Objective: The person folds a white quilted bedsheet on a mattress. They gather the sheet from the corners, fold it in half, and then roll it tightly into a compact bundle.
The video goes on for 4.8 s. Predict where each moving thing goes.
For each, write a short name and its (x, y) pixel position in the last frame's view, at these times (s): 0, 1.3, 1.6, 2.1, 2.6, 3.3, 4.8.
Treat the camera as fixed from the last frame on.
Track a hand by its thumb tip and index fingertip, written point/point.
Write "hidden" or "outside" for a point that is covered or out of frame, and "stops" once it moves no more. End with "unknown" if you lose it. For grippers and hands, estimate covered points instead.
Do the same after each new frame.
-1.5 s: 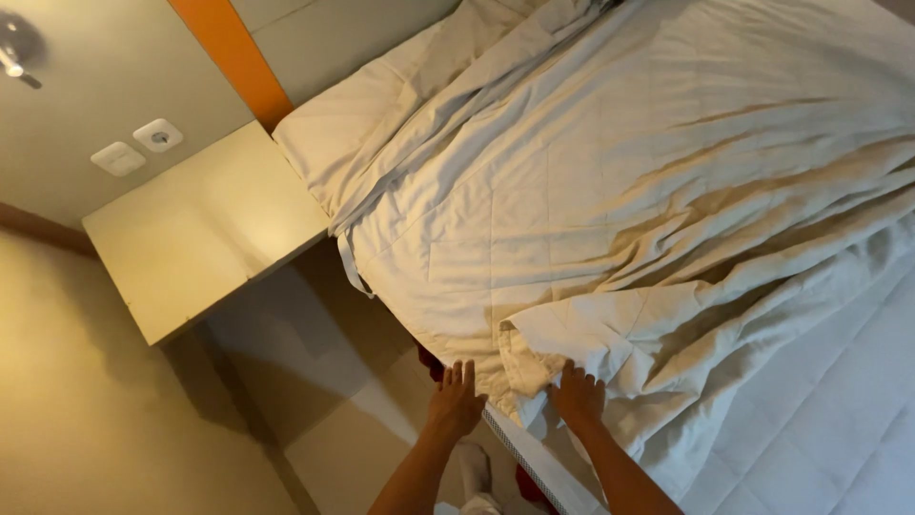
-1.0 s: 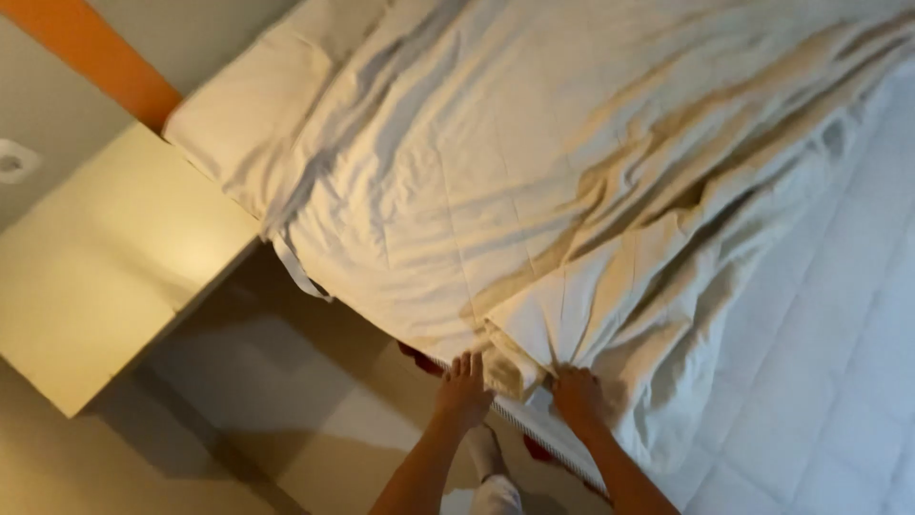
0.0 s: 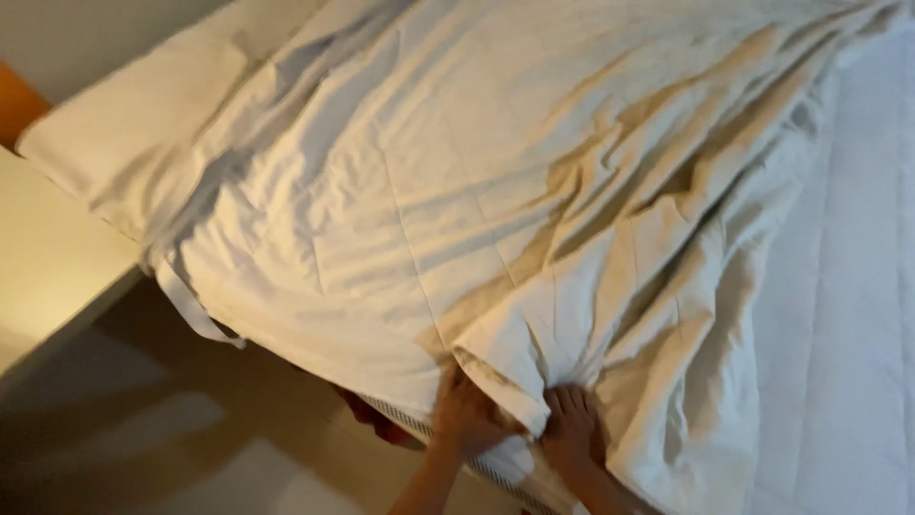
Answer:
white quilted bedsheet: (500, 172) (511, 283) (534, 288) (519, 324) (527, 312) (518, 315) (525, 298)
left hand: (530, 432)/(506, 368) (527, 461)/(512, 377) (542, 449)/(530, 387) (545, 455)/(559, 444) (517, 451)/(535, 426) (482, 465)/(494, 441) (520, 454)/(511, 437)
right hand: (553, 416)/(546, 394) (571, 412)/(567, 388) (580, 436)/(580, 411) (576, 452)/(595, 415) (604, 443)/(596, 423) (585, 475)/(589, 461) (539, 425)/(531, 403)

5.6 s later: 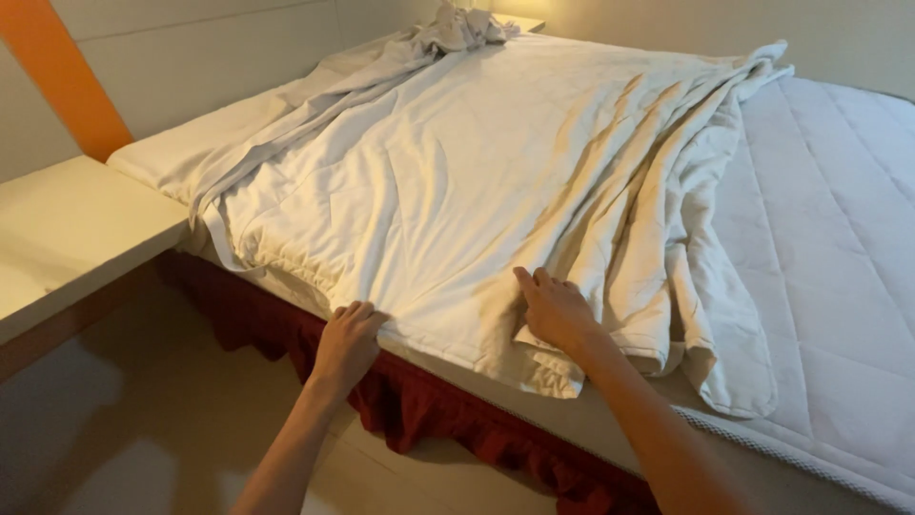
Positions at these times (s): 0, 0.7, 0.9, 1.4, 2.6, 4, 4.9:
white quilted bedsheet: (508, 179) (511, 169) (517, 173) (509, 178) (517, 185) (603, 178) (605, 185)
left hand: (369, 331)/(386, 318) (502, 333)/(496, 320) (498, 330)/(497, 322) (525, 327)/(525, 300) (603, 358)/(591, 350) (612, 288)/(563, 291) (706, 344)/(658, 334)
right hand: (534, 306)/(518, 269) (526, 317)/(524, 310) (540, 315)/(526, 279) (627, 318)/(603, 308) (629, 315)/(657, 280) (699, 335)/(688, 300) (675, 324)/(667, 316)

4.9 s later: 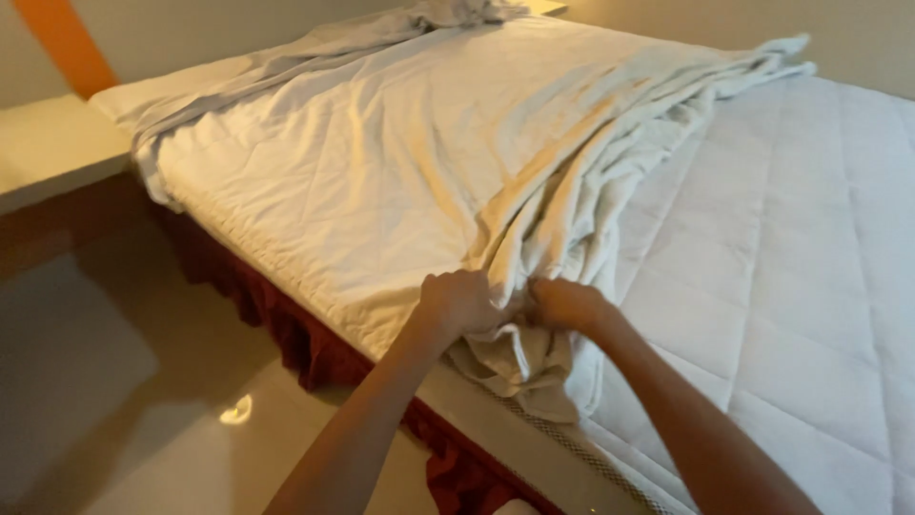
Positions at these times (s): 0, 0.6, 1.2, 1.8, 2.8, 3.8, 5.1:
white quilted bedsheet: (457, 150) (459, 149) (446, 170) (434, 166) (435, 172) (488, 204) (559, 172)
left hand: (512, 313)/(481, 300) (437, 268)/(431, 241) (512, 330)/(505, 319) (487, 287)/(453, 259) (455, 327)/(451, 322) (485, 381)/(486, 347) (408, 372)/(408, 362)
right hand: (528, 299)/(534, 293) (561, 319)/(529, 280) (567, 366)/(566, 358) (574, 334)/(590, 300) (489, 312)/(487, 267) (527, 326)/(528, 323) (540, 333)/(534, 313)

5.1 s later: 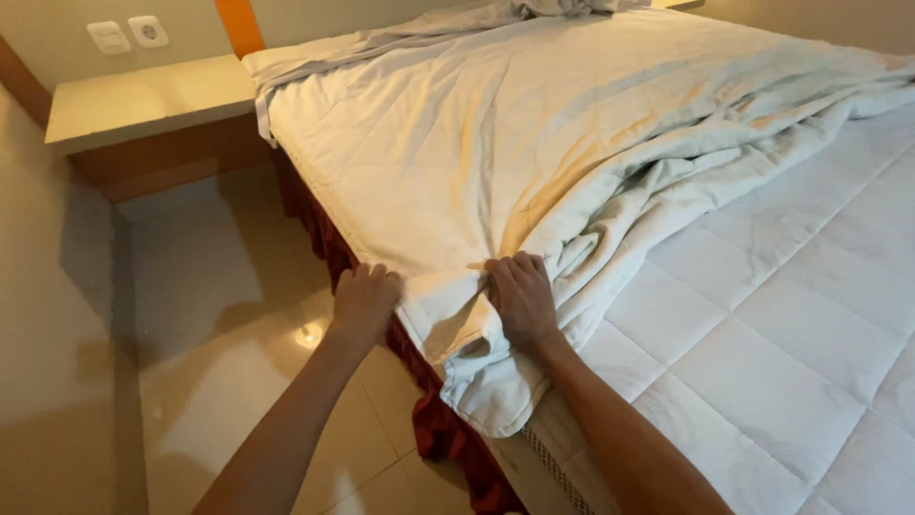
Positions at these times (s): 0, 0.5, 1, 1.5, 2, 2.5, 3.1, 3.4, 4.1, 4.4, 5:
white quilted bedsheet: (543, 143) (544, 149) (544, 144) (545, 144) (539, 154) (538, 167) (543, 193) (539, 212) (577, 248) (576, 245) (584, 242)
left hand: (385, 299)/(389, 291) (531, 309)/(491, 302) (487, 301)/(473, 299) (500, 299)/(475, 282) (501, 294)/(483, 275) (496, 296)/(485, 277) (496, 322)/(492, 292) (508, 331)/(506, 308) (547, 390)/(544, 357) (548, 428)/(527, 364) (550, 412)/(541, 374)
right hand: (491, 285)/(487, 264) (506, 290)/(497, 274) (547, 311)/(520, 287) (527, 313)/(521, 269) (524, 309)/(522, 267) (536, 306)/(521, 275) (544, 330)/(539, 320) (541, 330)/(543, 323) (580, 391)/(560, 359) (564, 411)/(553, 358) (574, 389)/(553, 366)

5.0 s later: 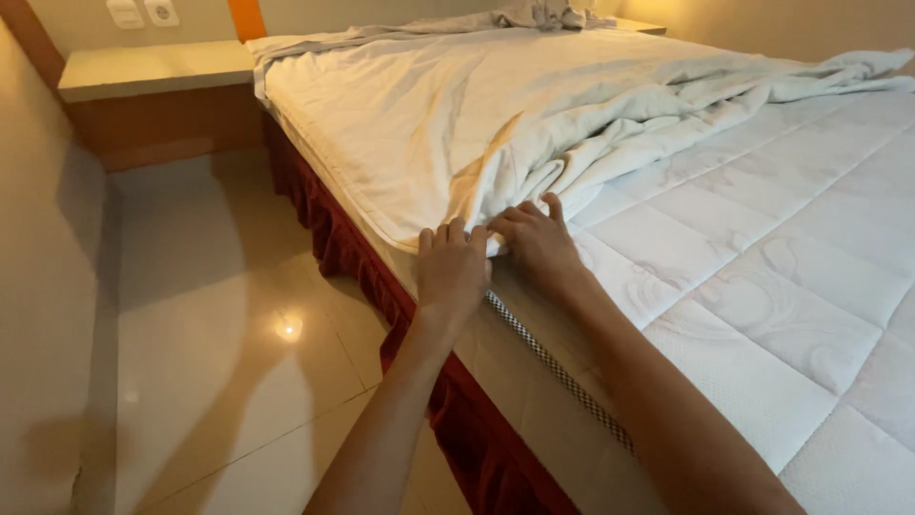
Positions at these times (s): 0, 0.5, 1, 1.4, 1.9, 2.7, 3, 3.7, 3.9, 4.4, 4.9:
white quilted bedsheet: (508, 107) (517, 116) (498, 131) (506, 128) (496, 131) (491, 142) (479, 150) (519, 103) (518, 94) (491, 86) (506, 111)
left hand: (483, 262)/(477, 229) (485, 267)/(494, 229) (486, 290)/(487, 258) (508, 288)/(501, 277) (490, 301)/(490, 284) (461, 258)/(448, 265) (459, 262)/(446, 264) (508, 235)/(502, 240) (515, 236)/(511, 234) (445, 198)/(441, 201) (518, 195)/(507, 188)
right hand: (505, 247)/(488, 230) (533, 266)/(511, 216) (535, 274)/(529, 273) (535, 299)/(508, 261) (523, 308)/(504, 271) (526, 246)/(511, 240) (531, 263)/(514, 250) (573, 211)/(561, 213) (581, 237)/(575, 239) (502, 178)/(500, 163) (539, 188)/(538, 189)

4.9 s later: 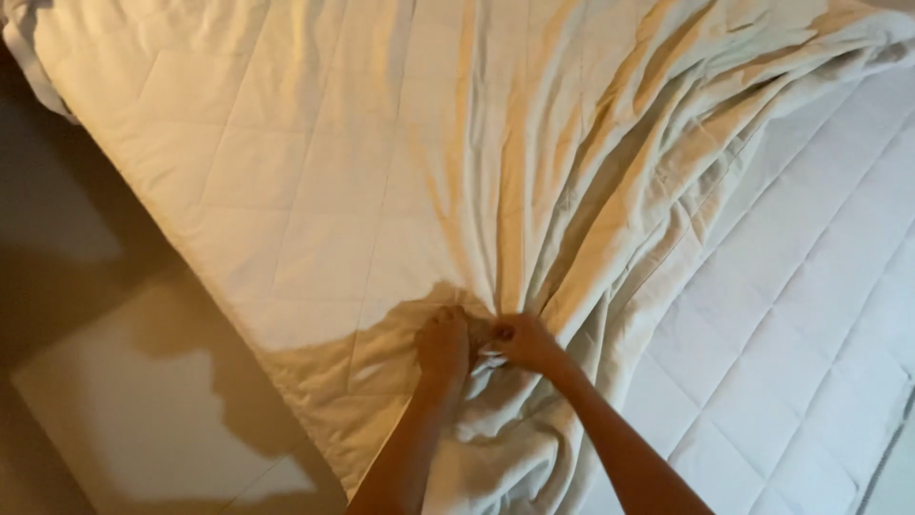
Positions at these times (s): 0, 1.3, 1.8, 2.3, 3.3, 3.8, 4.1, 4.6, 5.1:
white quilted bedsheet: (457, 179) (468, 162) (485, 168) (483, 172) (484, 189) (475, 196) (471, 200) (477, 201) (484, 203)
left hand: (470, 328)/(458, 314) (517, 275)/(507, 266) (563, 243)/(556, 240) (576, 245)/(563, 229) (571, 276)/(558, 259) (585, 285)/(563, 261) (565, 280)/(557, 274) (566, 280)/(561, 263) (572, 274)/(565, 258)
right hand: (495, 333)/(494, 323) (566, 214)/(561, 204) (588, 222)/(579, 206) (602, 196)/(598, 193) (605, 229)/(605, 228) (600, 230)/(599, 228) (594, 227)/(595, 225) (613, 244)/(616, 235) (619, 231)/(618, 223)

